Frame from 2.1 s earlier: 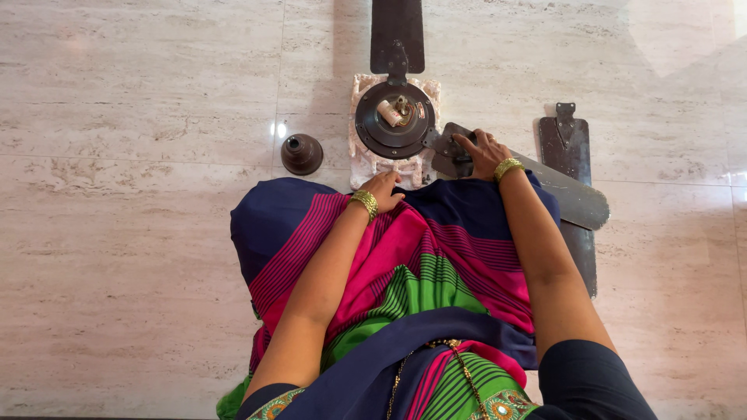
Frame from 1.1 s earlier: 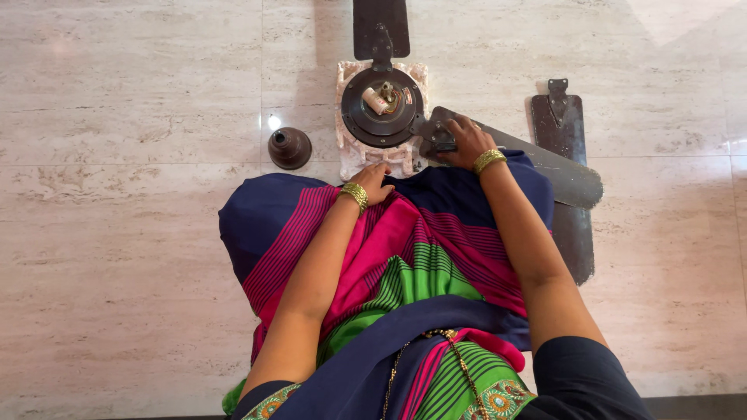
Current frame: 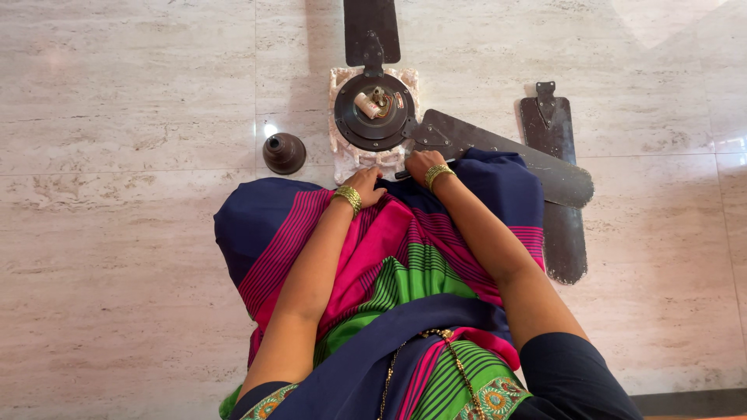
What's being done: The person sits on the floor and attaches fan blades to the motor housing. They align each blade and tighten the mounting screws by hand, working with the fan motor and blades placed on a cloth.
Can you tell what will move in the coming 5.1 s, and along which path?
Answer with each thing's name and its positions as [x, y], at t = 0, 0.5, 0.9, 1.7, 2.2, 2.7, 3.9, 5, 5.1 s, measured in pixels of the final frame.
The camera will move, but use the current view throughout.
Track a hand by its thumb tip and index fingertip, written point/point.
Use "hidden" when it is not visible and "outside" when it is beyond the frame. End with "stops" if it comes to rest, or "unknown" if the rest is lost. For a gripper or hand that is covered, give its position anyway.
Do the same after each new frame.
black-handled screwdriver: [403, 175] [403, 172] [407, 174] [404, 175] [402, 175] [402, 176] [444, 126] [433, 120] [432, 120]
dark brown fan blade: [504, 154] [504, 154] [504, 154] [504, 154] [504, 154] [504, 154] [520, 157] [526, 158] [526, 157]
left hand: [385, 191]/[380, 175] [383, 191]/[378, 176] [384, 192]/[379, 177] [382, 193]/[377, 177] [382, 193]/[377, 178] [381, 190]/[376, 177] [427, 172]/[430, 162] [449, 181]/[438, 163] [449, 182]/[438, 163]
right hand: [413, 166]/[415, 169] [413, 165]/[410, 167] [417, 166]/[410, 167] [413, 165]/[414, 167] [411, 166]/[413, 168] [411, 167]/[411, 168] [435, 131]/[437, 123] [433, 122]/[431, 116] [434, 123]/[431, 116]

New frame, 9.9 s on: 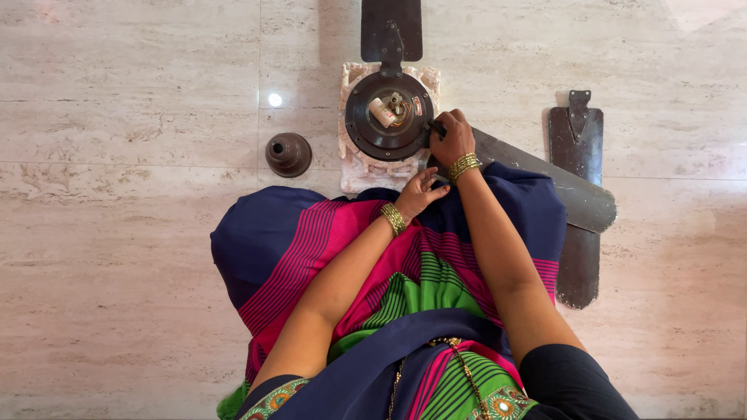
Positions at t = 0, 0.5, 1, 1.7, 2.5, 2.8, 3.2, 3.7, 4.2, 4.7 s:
black-handled screwdriver: [437, 127] [435, 128] [436, 128] [440, 125] [452, 118] [460, 115] [450, 117] [449, 118] [446, 120] [437, 120]
right hand: [435, 131]/[437, 124] [436, 132]/[435, 123] [430, 130]/[434, 123] [432, 127]/[438, 122] [444, 114]/[449, 111] [453, 118]/[459, 101] [448, 116]/[456, 104] [442, 117]/[455, 106] [439, 119]/[452, 105] [435, 123]/[437, 104]

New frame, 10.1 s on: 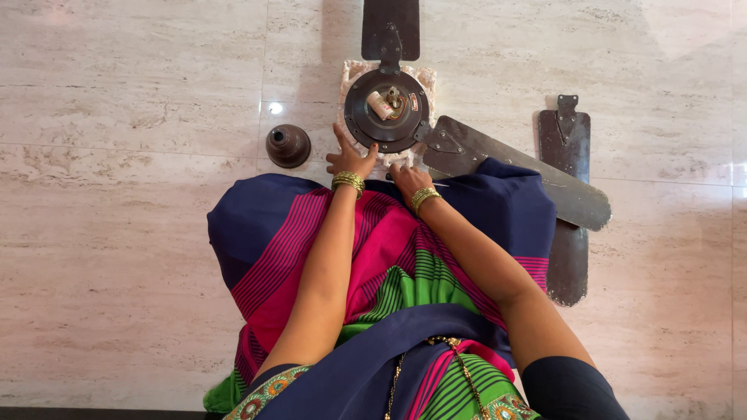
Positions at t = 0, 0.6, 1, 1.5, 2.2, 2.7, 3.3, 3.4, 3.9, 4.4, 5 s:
black-handled screwdriver: [391, 176] [414, 159] [447, 139] [528, 126] [503, 126] [543, 116] [529, 89] [527, 82] [484, 78] [480, 76] [476, 72]
round fan motor with fixed blade: [386, 111] [395, 107] [397, 105] [397, 104] [398, 101] [419, 94] stops
dark brown fan blade: [517, 170] [532, 142] [537, 108] [539, 109] [541, 119] [557, 124] [569, 120] [569, 124] [567, 132] [567, 130] [571, 128]
white foam packing block: [384, 160] [396, 156] [404, 155] [405, 154] [427, 150] stops
left hand: [377, 149]/[330, 125] [393, 154]/[345, 133] [398, 159]/[348, 135] [395, 162]/[347, 134] [387, 160]/[342, 130] [472, 149]/[465, 168] [485, 132]/[492, 139] [482, 135]/[490, 142] [483, 138]/[487, 147] [483, 136]/[487, 144] [486, 135]/[490, 142]
right hand: [404, 185]/[398, 172] [427, 166]/[420, 159] [441, 148]/[449, 139] [515, 130]/[527, 123] [487, 129]/[484, 136] [548, 103]/[534, 108] [526, 85]/[545, 72] [525, 81]/[552, 59] [495, 78]/[490, 57] [492, 76]/[486, 55] [486, 70]/[478, 52]

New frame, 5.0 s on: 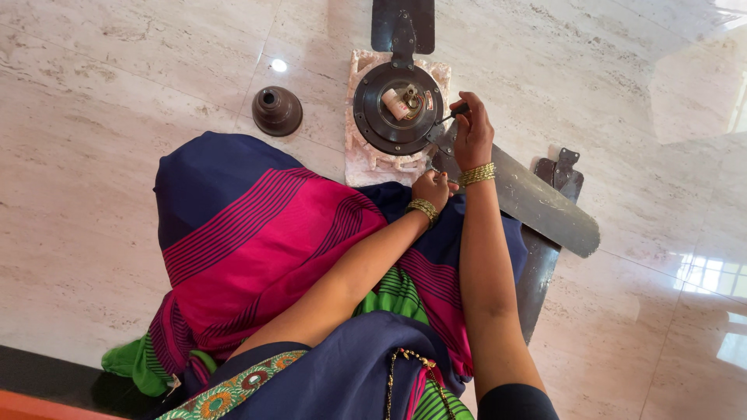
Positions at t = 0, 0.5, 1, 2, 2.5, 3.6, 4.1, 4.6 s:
dark brown fan blade: [518, 192] [520, 193] [523, 192] [526, 190] [527, 188] [530, 192] stops
right hand: [464, 113]/[462, 94] [457, 110]/[461, 94] [455, 118]/[452, 102] [456, 109]/[466, 95] [446, 111]/[447, 102] [470, 114]/[467, 104] [446, 113]/[458, 107] [466, 115]/[469, 102]

